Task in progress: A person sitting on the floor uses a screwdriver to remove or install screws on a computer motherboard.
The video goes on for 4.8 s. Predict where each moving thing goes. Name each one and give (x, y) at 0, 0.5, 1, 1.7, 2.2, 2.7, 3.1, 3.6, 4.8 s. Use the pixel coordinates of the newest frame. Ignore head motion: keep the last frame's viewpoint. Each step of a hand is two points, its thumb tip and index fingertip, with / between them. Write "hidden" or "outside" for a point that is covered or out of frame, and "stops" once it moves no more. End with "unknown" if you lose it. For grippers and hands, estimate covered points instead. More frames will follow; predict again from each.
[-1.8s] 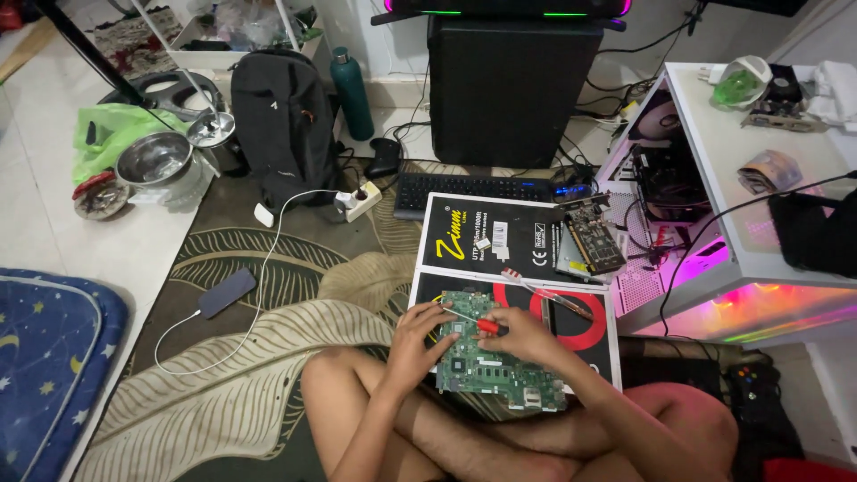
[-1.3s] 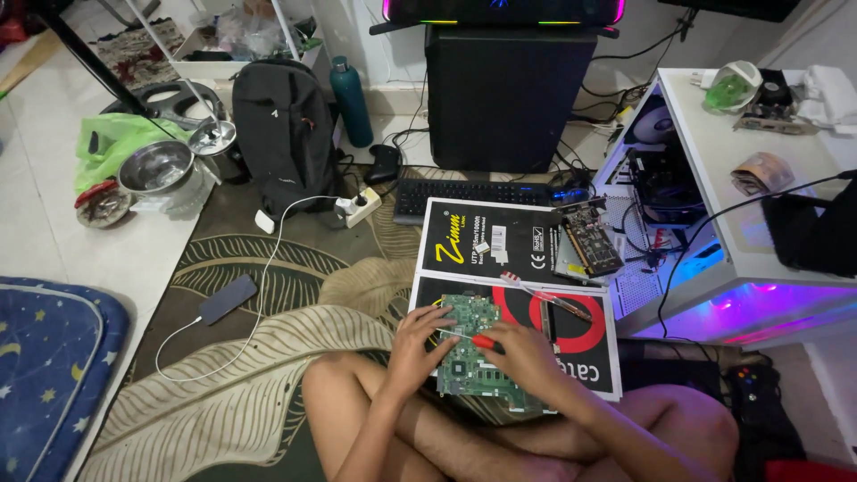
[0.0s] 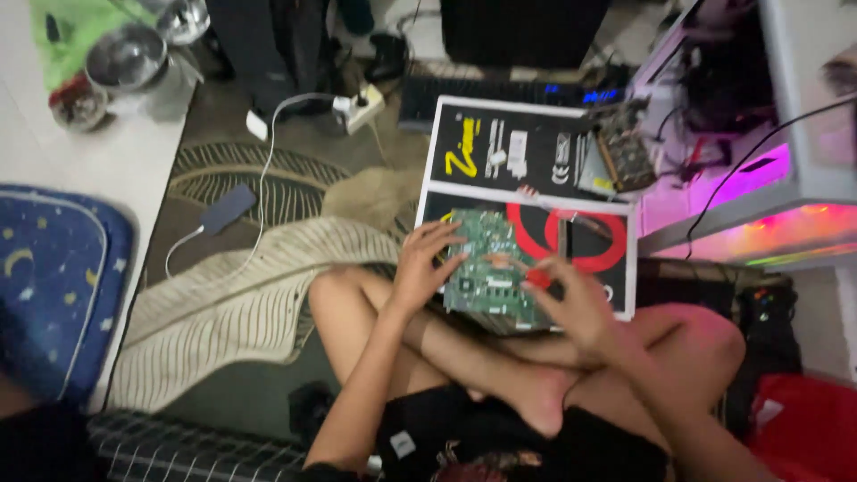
red and black screwdriver: (536, 277) (542, 255) (538, 262) (531, 264) hidden hidden hidden hidden hidden
left hand: (467, 256)/(466, 242) (476, 265)/(479, 255) (476, 268)/(483, 263) (475, 270)/(482, 267) (478, 273)/(482, 270) (498, 282)/(487, 251) (497, 269)/(497, 248) (493, 262)/(494, 259) (502, 269)/(502, 257)
right hand: (529, 293)/(536, 270) (566, 269)/(554, 255) (559, 271)/(532, 262) (557, 272)/(530, 262) (541, 270)/(517, 262) (479, 237)/(477, 219) (487, 256)/(515, 235) (529, 277)/(491, 246) (491, 260)/(512, 236)

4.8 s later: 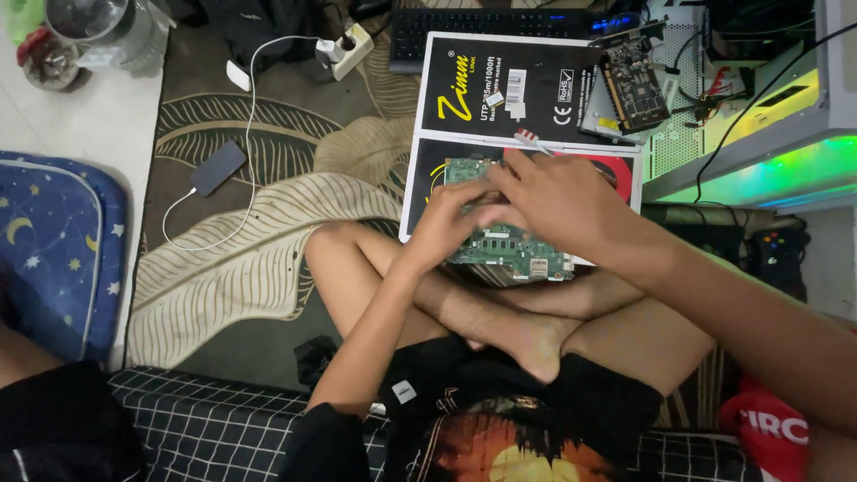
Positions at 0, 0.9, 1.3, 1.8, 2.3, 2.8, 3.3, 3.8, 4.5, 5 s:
red and black screwdriver: hidden hidden hidden hidden hidden (632, 68) (549, 46) (543, 52) (500, 171) (487, 173)
green motherboard: (509, 226) (504, 224) (500, 224) (500, 222) (500, 220) (501, 209) (500, 201) (498, 199) (494, 208) (493, 209)
left hand: (499, 214)/(500, 200) (478, 221)/(477, 205) (474, 223)/(476, 206) (472, 219)/(476, 206) (474, 219)/(475, 205) (481, 207)/(475, 191) (479, 200)/(477, 189) (475, 196)/(475, 186) (473, 205)/(458, 182) (473, 207)/(454, 178)
right hand: (487, 205)/(509, 177) (498, 206)/(484, 185) (502, 205)/(498, 199) (499, 210)/(506, 207) (507, 206)/(520, 194) (644, 61)/(620, 67) (551, 56)/(553, 58) (542, 63)/(545, 54) (479, 197)/(482, 176) (487, 190)/(474, 165)

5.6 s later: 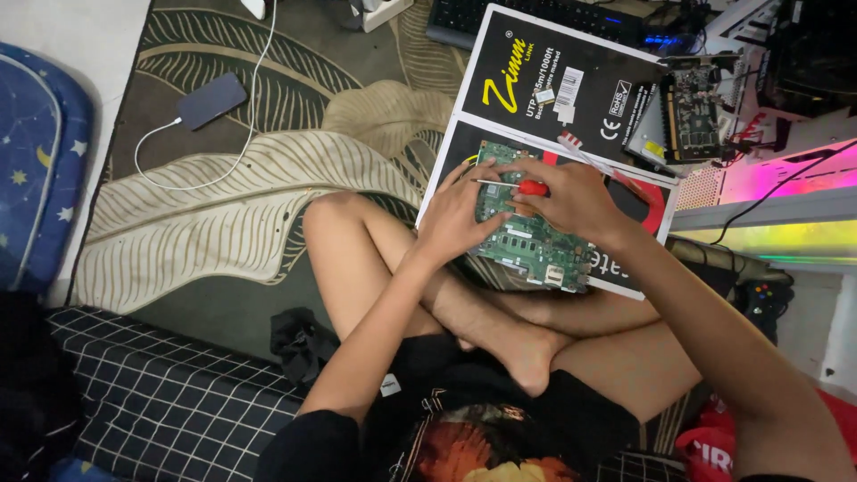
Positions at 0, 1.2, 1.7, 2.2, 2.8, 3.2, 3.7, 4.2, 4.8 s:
red and black screwdriver: (529, 187) (515, 201) (510, 197) (507, 198) (503, 189) (540, 178) (552, 180) (539, 179) (526, 180)
right hand: (519, 202)/(513, 167) (536, 203)/(499, 164) (518, 211)/(503, 187) (521, 205)/(509, 188) (518, 198)/(517, 184) (528, 193)/(534, 182) (524, 204)/(526, 192) (522, 202)/(525, 178) (521, 195)/(517, 171)

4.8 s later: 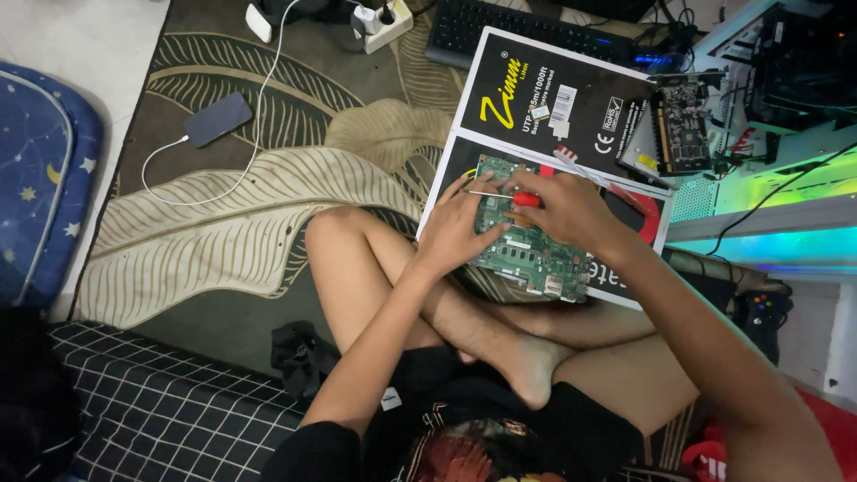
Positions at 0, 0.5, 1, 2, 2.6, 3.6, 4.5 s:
red and black screwdriver: (524, 198) (508, 193) (491, 174) (512, 172) (583, 218) (570, 231) (556, 222)
green motherboard: (529, 232) (533, 242) (538, 248) (533, 244) stops
left hand: (507, 226)/(495, 196) (507, 236)/(492, 181) (505, 236)/(500, 215) (503, 237)/(502, 215) (505, 236)/(500, 219) (510, 235)/(512, 216) (511, 237)/(512, 219)
right hand: (520, 213)/(515, 190) (524, 208)/(489, 173) (518, 218)/(501, 175) (513, 217)/(516, 167) (583, 235)/(586, 213) (576, 241)/(574, 226) (565, 234)/(564, 224)

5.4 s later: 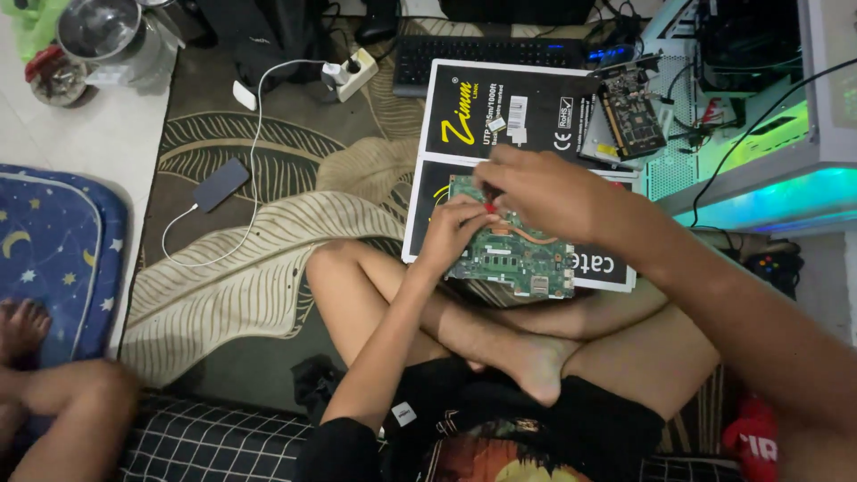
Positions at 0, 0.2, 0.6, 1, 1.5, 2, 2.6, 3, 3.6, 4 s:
red and black screwdriver: (490, 201) (503, 203) (507, 190) (497, 204) (510, 198) (506, 204) (511, 199) (508, 200) (508, 202) (508, 208)
right hand: (501, 208)/(486, 182) (486, 193)/(526, 179) (485, 192)/(521, 175) (518, 196)/(496, 180) (523, 205)/(515, 178) (514, 209)/(523, 188) (511, 212)/(522, 183) (507, 209)/(520, 186) (510, 207)/(517, 182) (517, 215)/(506, 193)

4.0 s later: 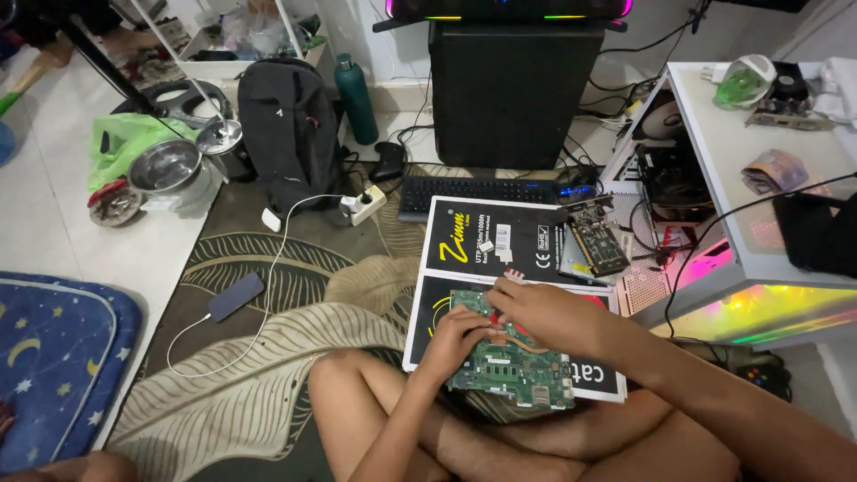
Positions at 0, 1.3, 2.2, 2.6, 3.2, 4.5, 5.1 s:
red and black screwdriver: (497, 315) (495, 316) (494, 318) (495, 320) (576, 250) hidden (563, 303)
right hand: (505, 321)/(494, 302) (502, 321)/(495, 299) (501, 324)/(496, 306) (500, 327)/(501, 305) (573, 204)/(576, 212) (524, 214)/(531, 219) (532, 303)/(534, 295)

